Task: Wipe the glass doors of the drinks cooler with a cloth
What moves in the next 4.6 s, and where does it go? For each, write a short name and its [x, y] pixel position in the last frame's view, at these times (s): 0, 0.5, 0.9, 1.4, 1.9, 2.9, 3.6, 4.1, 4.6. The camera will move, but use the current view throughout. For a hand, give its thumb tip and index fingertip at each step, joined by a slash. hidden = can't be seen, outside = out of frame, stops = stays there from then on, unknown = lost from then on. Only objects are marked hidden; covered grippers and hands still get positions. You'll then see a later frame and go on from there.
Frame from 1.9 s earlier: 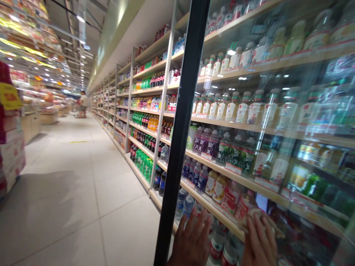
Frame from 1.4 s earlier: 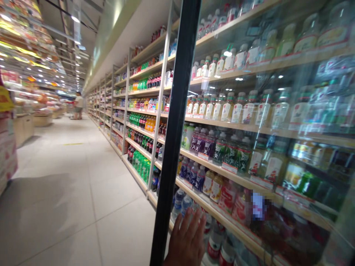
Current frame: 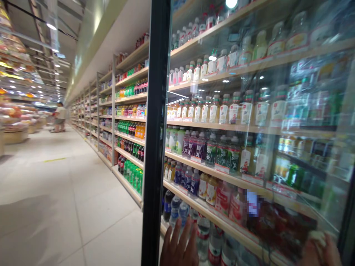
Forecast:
crumpled beige cloth: [249, 219] [262, 226] [237, 208] [255, 221] [272, 233] [309, 239] [218, 242] [247, 235] [278, 227]
left hand: [192, 242]/[196, 229] [194, 247]/[198, 230] [193, 247]/[198, 230] [193, 244]/[197, 230] [196, 249]/[199, 231] [194, 249]/[201, 239] [200, 236]/[205, 220] [197, 241]/[205, 224] [198, 245]/[203, 225]

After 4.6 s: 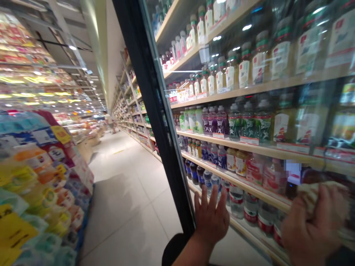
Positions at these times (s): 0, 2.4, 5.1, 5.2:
crumpled beige cloth: [318, 194] [251, 182] [236, 172] [230, 167]
right hand: [293, 200]/[324, 189] [240, 193]/[239, 178] [230, 185]/[222, 168] [225, 181]/[212, 164]

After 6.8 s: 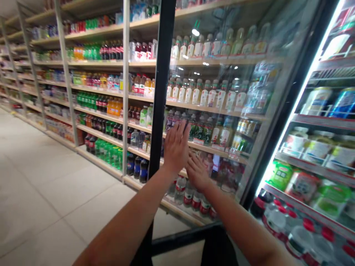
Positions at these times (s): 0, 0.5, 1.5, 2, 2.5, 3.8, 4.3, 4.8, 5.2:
crumpled beige cloth: [194, 159] [200, 149] [209, 125] [210, 128] [210, 132] hidden hidden [239, 131] [199, 160]
left hand: [184, 142]/[189, 125] [192, 133]/[191, 116] stops
right hand: [188, 168]/[179, 159] [198, 158]/[188, 149] [205, 131]/[205, 119] [204, 136]/[204, 123] [207, 139]/[208, 126] unknown

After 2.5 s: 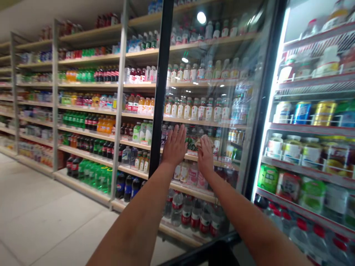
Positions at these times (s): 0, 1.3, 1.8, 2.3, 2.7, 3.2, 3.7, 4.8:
crumpled beige cloth: [202, 143] hidden hidden [227, 139] [195, 169] [181, 200] [193, 155] hidden

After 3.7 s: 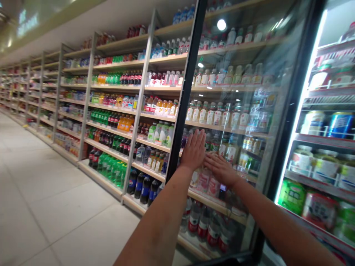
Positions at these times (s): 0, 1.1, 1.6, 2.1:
crumpled beige cloth: [211, 159] hidden hidden [220, 212]

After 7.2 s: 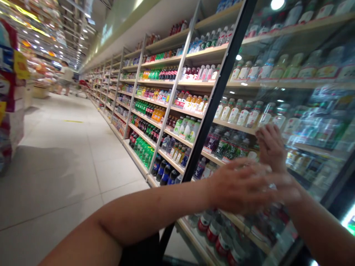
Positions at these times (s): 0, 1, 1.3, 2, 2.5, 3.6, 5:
crumpled beige cloth: [267, 134] [243, 169] [244, 159] [257, 148] [249, 156] [206, 217] [189, 222]
left hand: [271, 197]/[294, 186] [241, 129]/[246, 111] [241, 129]/[245, 111] [249, 159]/[262, 148] [241, 165]/[257, 164] [199, 225]/[213, 226] [187, 231]/[197, 220]
right hand: [259, 140]/[261, 128] [237, 177]/[233, 168] [236, 168]/[233, 158] [243, 152]/[259, 140] [260, 173]/[272, 163] [261, 176]/[270, 164] [262, 176]/[269, 164]

